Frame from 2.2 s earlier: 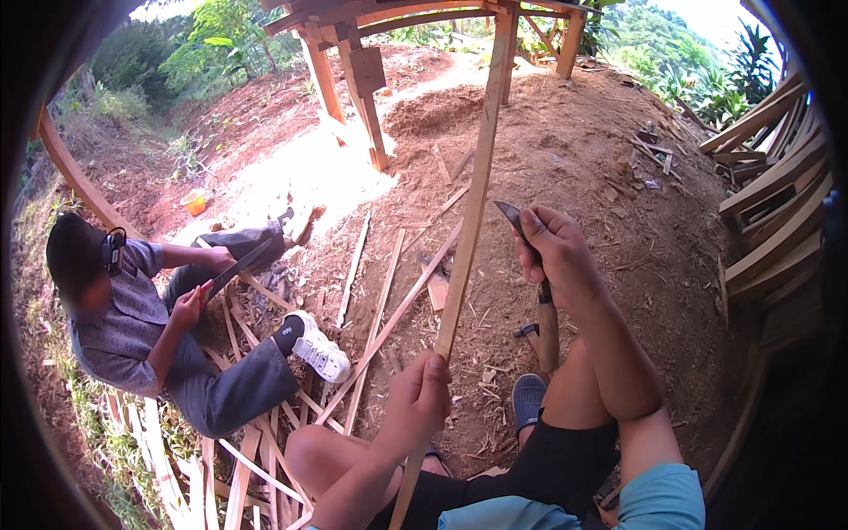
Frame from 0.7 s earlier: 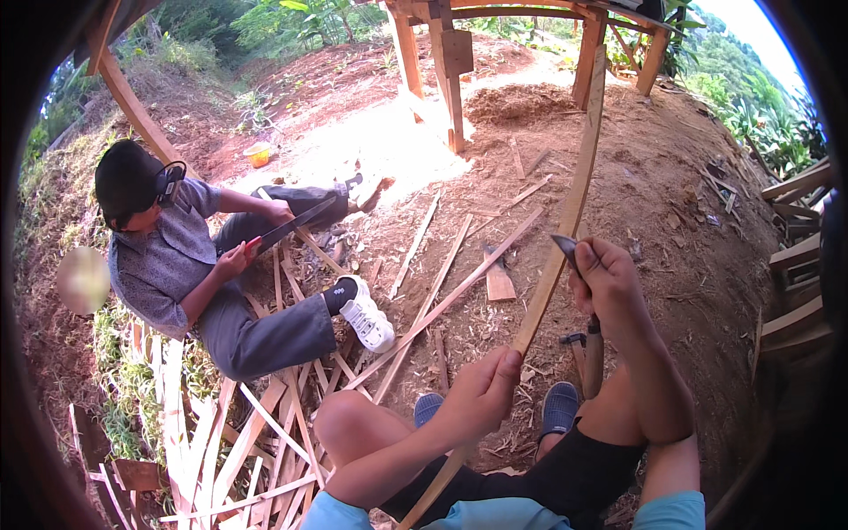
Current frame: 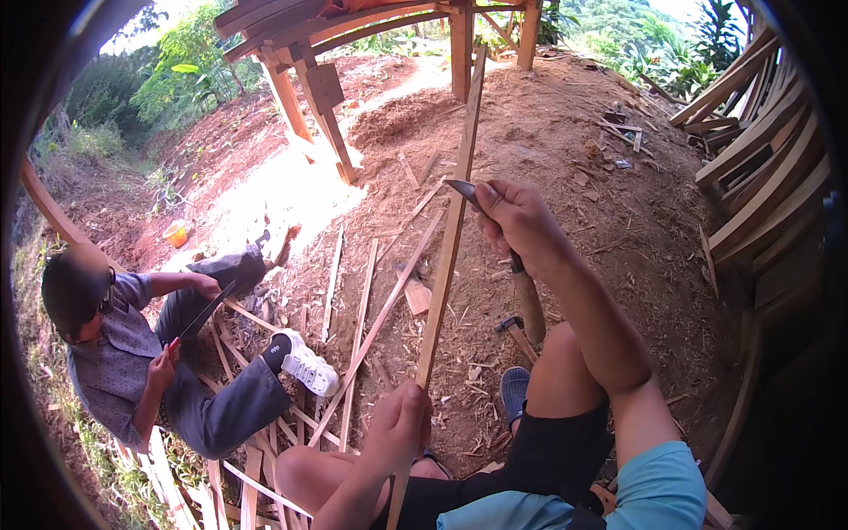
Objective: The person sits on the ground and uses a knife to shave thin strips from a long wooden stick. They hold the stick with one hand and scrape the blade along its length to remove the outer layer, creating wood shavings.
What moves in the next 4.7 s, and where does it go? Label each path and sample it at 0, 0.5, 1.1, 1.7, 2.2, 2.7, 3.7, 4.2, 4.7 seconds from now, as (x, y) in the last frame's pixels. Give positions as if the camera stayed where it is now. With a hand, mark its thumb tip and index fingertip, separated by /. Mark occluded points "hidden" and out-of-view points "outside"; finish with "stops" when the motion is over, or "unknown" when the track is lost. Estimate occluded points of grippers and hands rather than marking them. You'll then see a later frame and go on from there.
long flat wooden stick: (440, 294) (432, 295) (410, 295) (416, 296) (416, 297) (443, 291) (409, 289) stops
knife with wooden handle: (511, 252) (487, 302) (473, 327) (469, 350) (471, 347) (518, 284) (464, 351) (473, 341) (474, 338)
left hand: (409, 384)/(422, 413) (410, 374)/(428, 406) (397, 368)/(421, 400) (397, 366)/(421, 399) (394, 361)/(422, 399) (413, 372)/(436, 399) (397, 344)/(419, 350) (404, 346)/(421, 358) (402, 356)/(419, 374)
right hand: (469, 203)/(464, 232) (456, 249)/(458, 279) (449, 268)/(452, 294) (434, 303)/(439, 328) (431, 314)/(442, 340) (500, 210)/(494, 236) (426, 324)/(431, 347) (435, 307)/(442, 333) (438, 300)/(438, 322)

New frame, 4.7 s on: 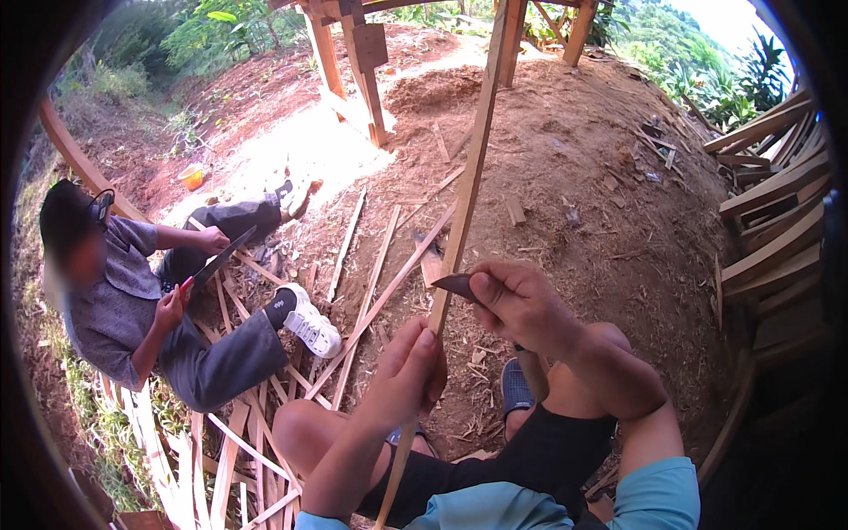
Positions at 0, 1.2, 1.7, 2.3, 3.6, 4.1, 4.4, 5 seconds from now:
long flat wooden stick: (452, 258) (460, 262) (470, 255) (440, 269) (447, 264) (439, 273) (450, 275) (444, 271)
knife with wooden handle: (506, 321) (503, 337) (559, 270) (495, 341) (507, 331) (505, 336) (503, 325) (487, 341)
left hand: (428, 330)/(441, 351) (430, 350)/(443, 363) (426, 352)/(441, 368) (411, 341)/(430, 361) (413, 329)/(436, 355) (409, 323)/(423, 360) (423, 321)/(448, 350) (429, 331)/(447, 325)
right hand: (476, 275)/(471, 299) (470, 303)/(469, 324) (562, 192)/(547, 218) (458, 309)/(461, 331) (483, 299)/(474, 313) (482, 307)/(472, 312) (473, 303)/(468, 309) (452, 313)/(449, 328)

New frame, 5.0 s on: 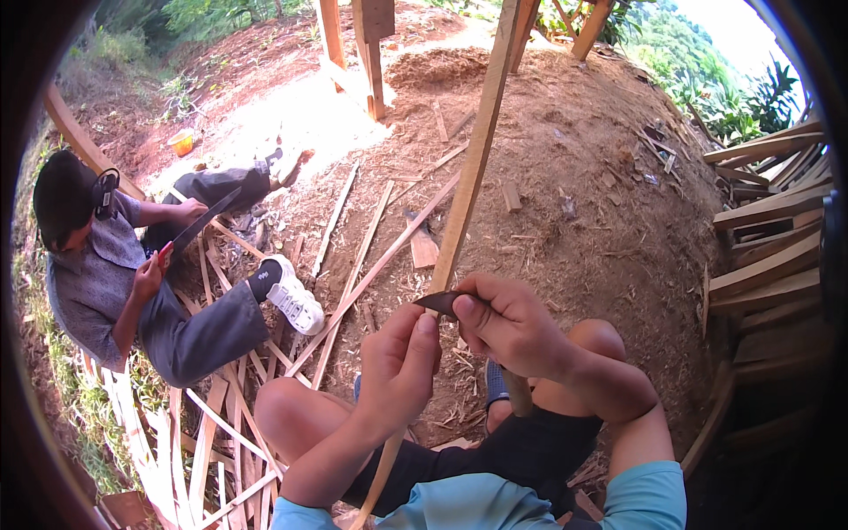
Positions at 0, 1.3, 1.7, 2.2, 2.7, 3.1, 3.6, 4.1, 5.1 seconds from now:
long flat wooden stick: (448, 254) (464, 241) (460, 242) (463, 231) (477, 244) (457, 258) (452, 257) (456, 249) (485, 238)
knife with wooden handle: (490, 334) (515, 316) (502, 340) (510, 315) (516, 328) (500, 344) (511, 327) (526, 313) (547, 272)
left hand: (429, 319)/(447, 314) (449, 326)/(446, 326) (436, 327)/(442, 328) (439, 330)/(437, 339) (431, 319)/(453, 342) (406, 314)/(455, 351) (426, 326)/(453, 316) (425, 327)/(438, 316) (462, 248)/(461, 282)
right hand: (455, 302)/(449, 317) (517, 235)/(499, 259) (464, 298)/(461, 323) (499, 240)/(492, 266) (487, 282)/(486, 305) (473, 310)/(463, 324) (484, 294)/(476, 307) (509, 264)/(492, 280) (532, 208)/(515, 225)

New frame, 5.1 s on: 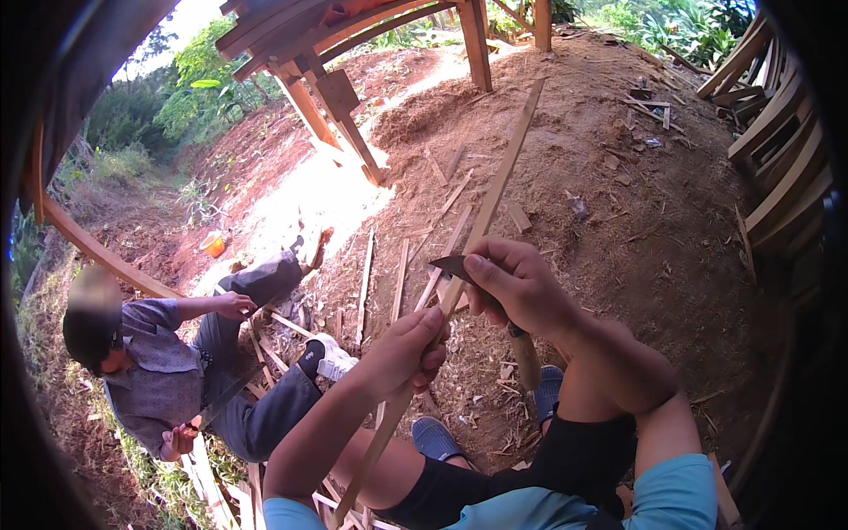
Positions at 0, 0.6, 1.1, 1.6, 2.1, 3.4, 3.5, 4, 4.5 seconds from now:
long flat wooden stick: (453, 291) (403, 297) (398, 304) (409, 304) (414, 306) (428, 300) (425, 299) (384, 302) (387, 295)
knife with wooden handle: (504, 311) (452, 365) (450, 350) (458, 366) (478, 333) (499, 314) (495, 310) (473, 372) (522, 310)
left hand: (433, 307)/(442, 335) (382, 353)/(405, 359) (382, 352)/(398, 371) (391, 357)/(405, 375) (392, 364)/(404, 388) (402, 368)/(410, 391) (400, 369)/(409, 392) (368, 363)/(382, 387) (360, 373)/(375, 398)
right hand: (470, 259)/(464, 278) (406, 340)/(420, 362) (425, 299)/(429, 324) (418, 337)/(431, 360) (454, 272)/(454, 299) (480, 233)/(470, 263) (480, 225)/(470, 257) (423, 342)/(436, 329) (475, 268)/(468, 254)

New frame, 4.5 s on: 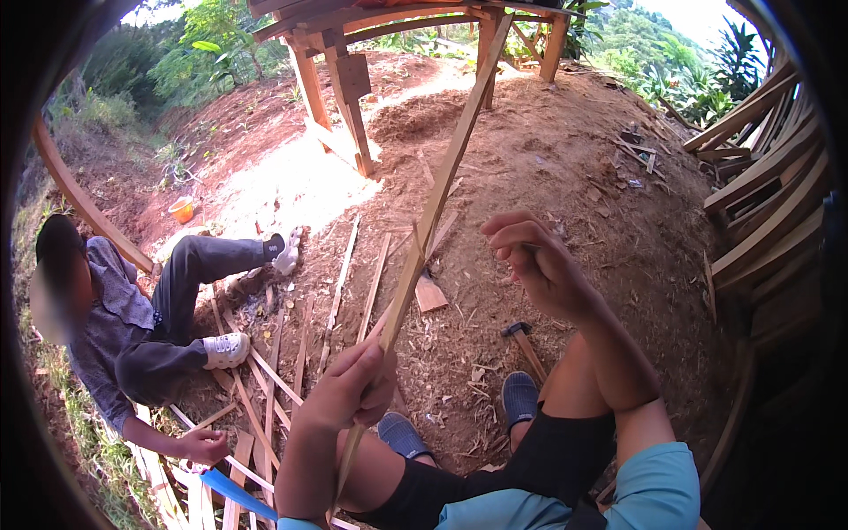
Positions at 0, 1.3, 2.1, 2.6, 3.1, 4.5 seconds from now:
long flat wooden stick: (413, 265) (480, 270) (489, 284) (502, 283) (496, 281) (459, 293)
knife with wooden handle: (550, 289) (570, 270) (580, 257) (596, 246) (580, 261) (521, 305)
left hand: (373, 343)/(385, 373) (418, 374)/(423, 400) (421, 392)/(423, 410) (422, 398)/(425, 417) (422, 396)/(427, 414) (418, 376)/(417, 394)
right hand: (515, 245)/(504, 233) (540, 255)/(548, 261) (546, 246)/(556, 252) (572, 231)/(576, 239) (553, 249)/(560, 256) (484, 283)/(482, 266)

